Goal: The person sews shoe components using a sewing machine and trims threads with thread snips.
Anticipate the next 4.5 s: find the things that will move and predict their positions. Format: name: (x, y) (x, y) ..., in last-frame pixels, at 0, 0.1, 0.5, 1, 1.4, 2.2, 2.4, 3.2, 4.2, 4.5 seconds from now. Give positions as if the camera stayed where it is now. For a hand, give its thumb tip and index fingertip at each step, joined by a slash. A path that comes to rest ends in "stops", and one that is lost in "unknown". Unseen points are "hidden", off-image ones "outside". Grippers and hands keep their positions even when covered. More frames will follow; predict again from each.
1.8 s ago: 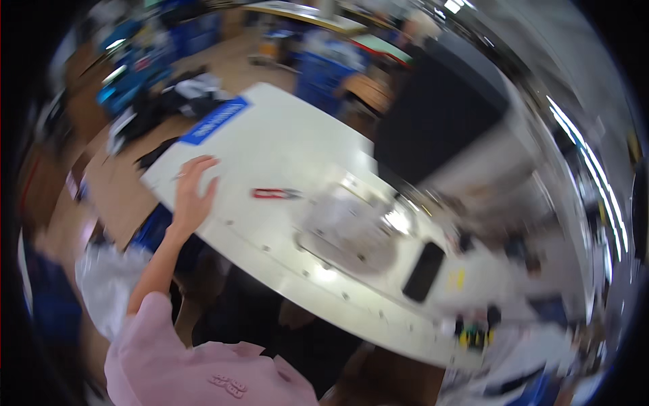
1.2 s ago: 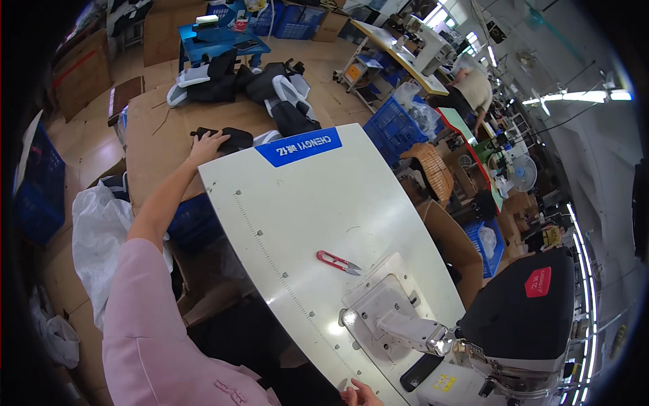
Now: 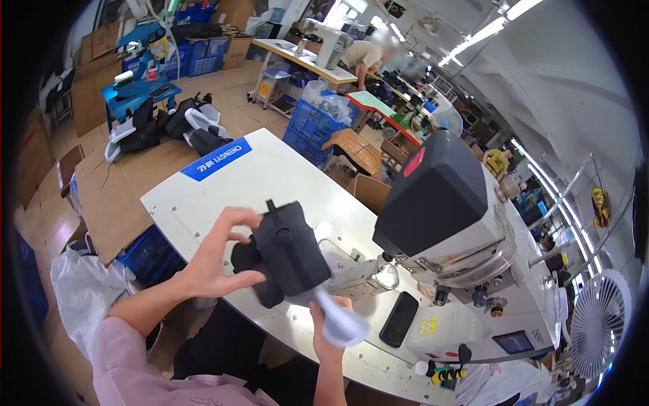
black shoe upper with white lining: (296, 266) (283, 279) (297, 301) (338, 202) (324, 246) (348, 289) (337, 286) (352, 294) (357, 298) (356, 298)
left hand: (260, 276)/(261, 228) (271, 295)/(279, 219) (295, 291)/(312, 252) (344, 194)/(368, 181) (349, 225)/(362, 213) (346, 274)/(360, 269) (345, 264)/(359, 261) (343, 281)/(362, 273) stops
right hand: (311, 307)/(322, 295) (305, 323)/(315, 308) (320, 332)/(325, 323) (409, 288)/(405, 288) (402, 290)/(398, 290) (379, 300)/(386, 304) (385, 303)/(379, 311) (380, 307)/(385, 297) (373, 301)/(401, 297) (370, 302)/(403, 294)

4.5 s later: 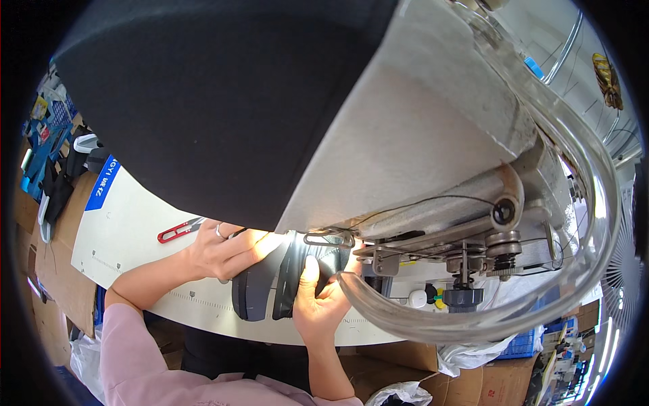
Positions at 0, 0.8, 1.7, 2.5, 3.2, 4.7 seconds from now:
black shoe upper with white lining: (282, 272) (273, 276) (273, 270) (289, 258) (288, 249) (289, 244)
left hand: (261, 248)/(272, 239) (258, 252)/(269, 242) (258, 249)/(270, 241) (251, 247)/(272, 241) (261, 262)/(275, 260) (257, 246)/(276, 246)
right hand: (305, 269)/(349, 240) (293, 265)/(352, 245) (303, 252)/(337, 233) (293, 278)/(327, 243) (299, 268)/(304, 269) (304, 254)/(303, 250)

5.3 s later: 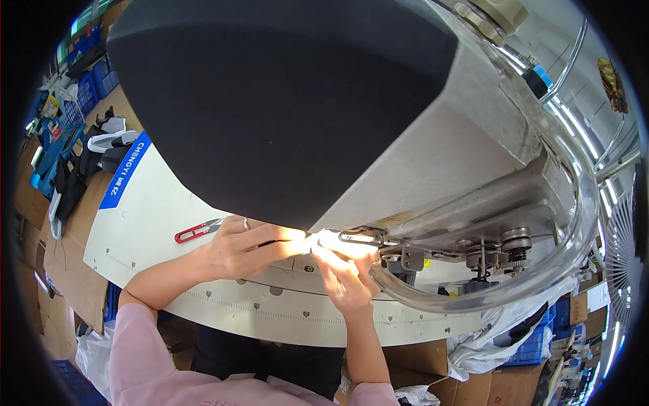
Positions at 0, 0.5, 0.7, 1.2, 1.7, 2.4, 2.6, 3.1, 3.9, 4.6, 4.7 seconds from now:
black shoe upper with white lining: (309, 240) (294, 230) (288, 226) (273, 216) (222, 310) (265, 294) (282, 291) (280, 288) (277, 290) (268, 291) (267, 291)
left hand: (278, 245)/(297, 244) (278, 235)/(299, 233) (282, 232)/(299, 229) (253, 202)/(269, 180) (176, 300)/(181, 262) (208, 276)/(217, 267) (268, 271)/(270, 260) (284, 258)/(280, 261) (285, 250)/(276, 257) (285, 241)/(279, 240) (285, 240)/(275, 239)
right hand: (316, 253)/(316, 250) (312, 248)/(322, 240) (318, 250)/(329, 243) (303, 258)/(312, 251) (241, 323)/(248, 311) (317, 267)/(324, 254) (335, 260)/(347, 249) (330, 265)/(328, 253) stops

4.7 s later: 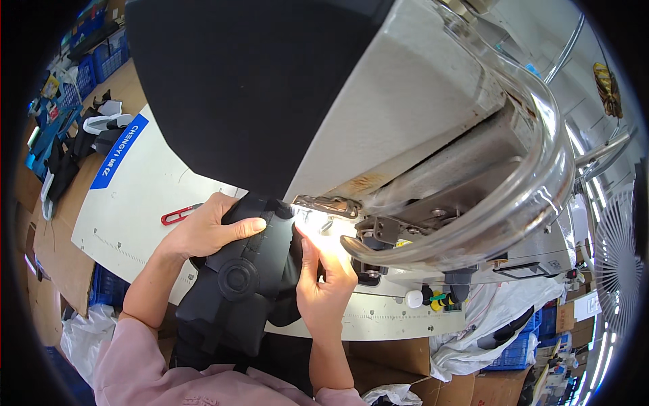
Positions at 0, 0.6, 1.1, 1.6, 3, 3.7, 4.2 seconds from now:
black shoe upper with white lining: (246, 274) (271, 266) (270, 262) (278, 253) (285, 257) (295, 261) (307, 253)
left hand: (266, 222)/(258, 223) (225, 341)/(272, 325) (241, 326)/(266, 316) (247, 307)/(273, 290) (231, 287)/(267, 274) (235, 257)/(274, 249) (245, 250)/(277, 234)
right hand: (307, 249)/(307, 240) (315, 278)/(307, 266) (318, 278)/(298, 263) (326, 262)/(307, 246) (317, 263)/(300, 252) (334, 251)/(332, 244) (344, 251)/(343, 231)

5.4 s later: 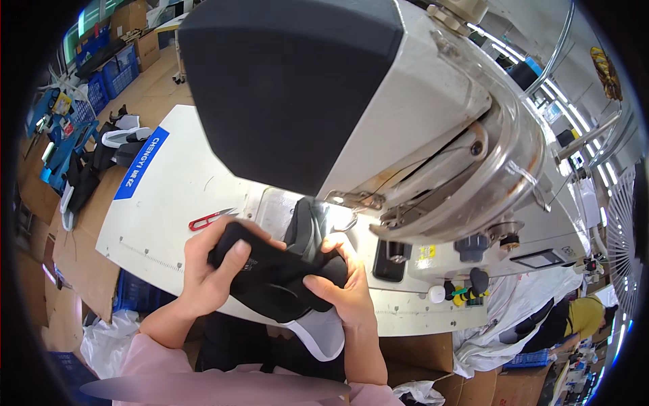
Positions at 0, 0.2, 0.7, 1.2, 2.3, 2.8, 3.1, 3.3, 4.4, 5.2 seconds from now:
black shoe upper with white lining: (289, 279) (270, 285) (284, 256) (296, 231) (307, 239) (309, 238) (298, 236) (300, 230) (268, 279) (284, 272)
left hand: (249, 244)/(260, 240) (242, 231)/(251, 236) (232, 160)/(234, 149) (296, 245)/(304, 243) (292, 240)/(297, 240) (286, 228)/(299, 231) (278, 237)/(297, 234) (280, 234)/(298, 225) (274, 219)/(283, 196) (291, 191)/(297, 182)
right hand: (305, 281)/(315, 242) (297, 292)/(303, 248) (369, 232)/(375, 214) (358, 203)/(363, 192) (358, 198)/(359, 192) (362, 200)/(363, 197) (365, 189)/(364, 188) (373, 182)/(372, 181) (255, 277)/(270, 264) (312, 242)/(316, 243)

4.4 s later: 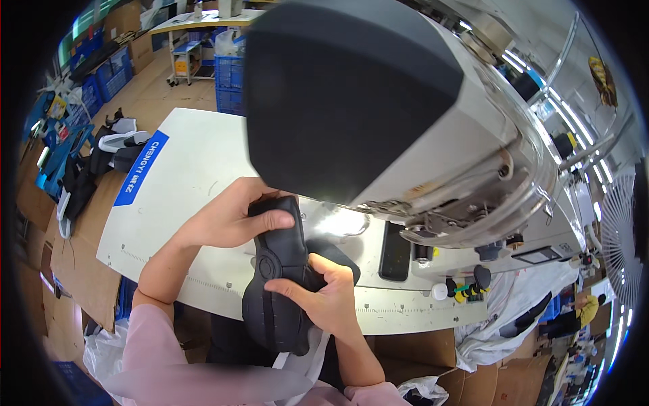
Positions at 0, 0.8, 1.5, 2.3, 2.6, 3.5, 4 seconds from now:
black shoe upper with white lining: (286, 284) (296, 275) (291, 275) (317, 270) (317, 283) (296, 284) (303, 291)
red thread snips: (212, 227) (212, 227) (212, 227) (212, 227) (212, 227) (239, 284) (269, 251)
left hand: (291, 224)/(298, 201) (298, 195)/(304, 186) (301, 186)/(307, 175) (310, 180)/(313, 163) (253, 207)/(258, 195) (243, 290)/(236, 281) (272, 253)/(267, 245)
right hand: (272, 282)/(285, 269) (323, 245)/(327, 246) (326, 241)/(328, 239) (343, 236)/(345, 245) (307, 279)/(317, 270) (265, 298)/(268, 299) (262, 301)/(265, 300)

